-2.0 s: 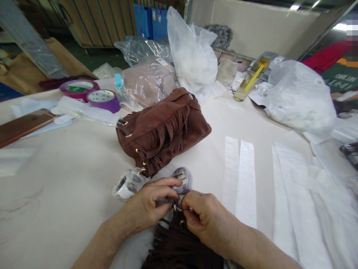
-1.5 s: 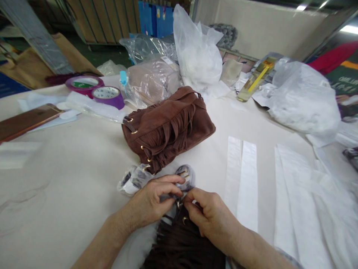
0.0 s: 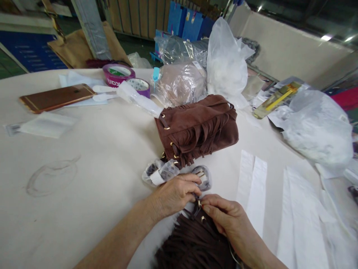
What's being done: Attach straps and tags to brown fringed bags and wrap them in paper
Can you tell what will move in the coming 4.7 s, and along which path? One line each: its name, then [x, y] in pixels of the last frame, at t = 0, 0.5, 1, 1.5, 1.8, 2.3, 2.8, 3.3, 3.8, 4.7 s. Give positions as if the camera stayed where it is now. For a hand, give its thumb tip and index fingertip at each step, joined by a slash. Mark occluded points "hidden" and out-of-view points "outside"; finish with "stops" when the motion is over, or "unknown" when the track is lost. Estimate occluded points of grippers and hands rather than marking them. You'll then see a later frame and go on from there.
brown fringed bag with paper band: [193, 245] [192, 246] [193, 244] [192, 245] [193, 246] [192, 248] [187, 248] [189, 248] [190, 249] [193, 257]
left hand: [194, 197]/[203, 200] [193, 197]/[202, 200] [194, 197]/[202, 199] [184, 202]/[189, 206] [189, 204]/[192, 207] [189, 202]/[190, 208] [183, 203]/[183, 205] [184, 205]/[194, 209] [189, 200]/[189, 205] [176, 190]/[174, 201]
right hand: [203, 204]/[200, 210] [202, 203]/[200, 211] [202, 205]/[200, 210] [202, 205]/[200, 211] [202, 204]/[199, 210] [203, 205]/[199, 210] [200, 208]/[194, 202] [202, 207]/[195, 204] [201, 208]/[191, 199] [201, 205]/[190, 197]

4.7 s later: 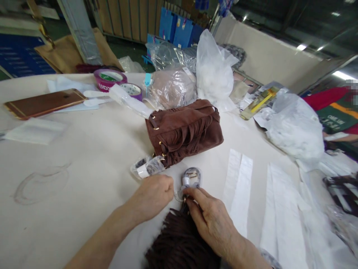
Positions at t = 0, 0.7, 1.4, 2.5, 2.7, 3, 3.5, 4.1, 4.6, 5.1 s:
brown fringed bag with paper band: [182, 243] [181, 248] [184, 249] outside outside outside outside outside outside outside
cardboard hang tag with string: hidden hidden hidden [207, 230] [191, 236] [184, 226] [176, 227] [168, 222] [114, 229] [119, 217]
left hand: [169, 189]/[167, 199] [172, 195]/[169, 199] [178, 194]/[178, 199] [189, 203]/[183, 202] [184, 205]/[179, 204] [179, 225]/[174, 226] outside/[180, 249] [171, 238]/[169, 216] [110, 243]/[117, 229] unknown
right hand: [192, 201]/[182, 195] [186, 199]/[175, 198] [190, 196]/[183, 193] [214, 221]/[222, 231] [201, 244]/[197, 233] [190, 230]/[193, 222] [191, 230]/[188, 228] outside/[169, 218] [186, 256]/[181, 220] [219, 248]/[208, 230]

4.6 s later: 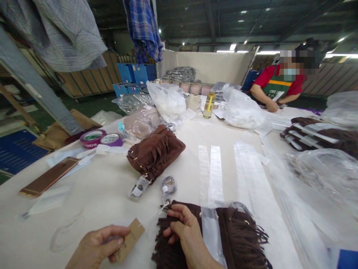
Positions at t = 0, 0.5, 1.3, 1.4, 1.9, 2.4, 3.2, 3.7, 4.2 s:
brown fringed bag with paper band: [210, 238] [207, 241] [208, 224] [209, 223] [208, 218] [207, 220] [204, 228] [205, 233] [208, 233]
coiled strap in plastic wrap: [168, 185] [168, 185] [183, 194] [184, 194] [186, 203] [185, 210] [183, 216] [184, 214] [191, 227]
right hand: [174, 225]/[171, 209] [196, 213]/[189, 206] [195, 220]/[190, 222] [195, 219]/[190, 221] [197, 217]/[193, 225] [194, 224]/[194, 227] [197, 232]/[189, 229] [200, 229]/[188, 235] [200, 226]/[191, 231]

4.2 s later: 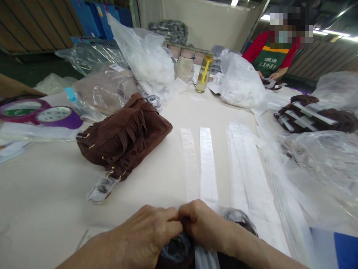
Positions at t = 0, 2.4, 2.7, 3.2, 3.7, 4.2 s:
brown fringed bag with paper band: [201, 256] [201, 251] [201, 252] [208, 260] outside outside
left hand: [166, 240]/[182, 247] [173, 238]/[168, 248] [170, 239]/[168, 249] [176, 240]/[188, 222] [183, 226]/[184, 230] [186, 221]/[185, 221]
right hand: [188, 229]/[176, 235] [192, 228]/[182, 225] [193, 230]/[183, 226] [203, 214]/[193, 215] [217, 227]/[216, 233] [217, 250]/[211, 233]

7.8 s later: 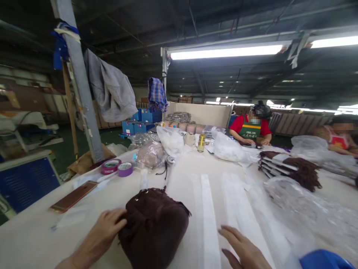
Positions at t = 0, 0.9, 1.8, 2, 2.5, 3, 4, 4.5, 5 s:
brown fringed bag: [154, 226] [154, 262] [155, 268] [156, 266] [158, 268] [163, 268] [165, 262] stops
left hand: [119, 222]/[128, 224] outside/[138, 246] outside outside outside outside outside/[128, 266] [132, 266]/outside outside

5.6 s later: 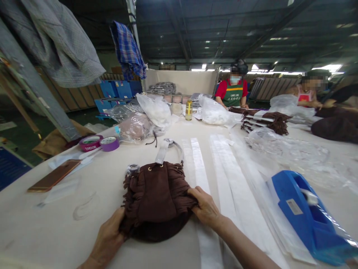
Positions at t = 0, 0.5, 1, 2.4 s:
left hand: [126, 222]/[131, 212] [119, 216]/[126, 210] [114, 228]/[126, 228] [116, 238]/[129, 215]
right hand: [194, 206]/[187, 199] [192, 202]/[190, 202] [193, 203]/[190, 203] [183, 216]/[166, 213]

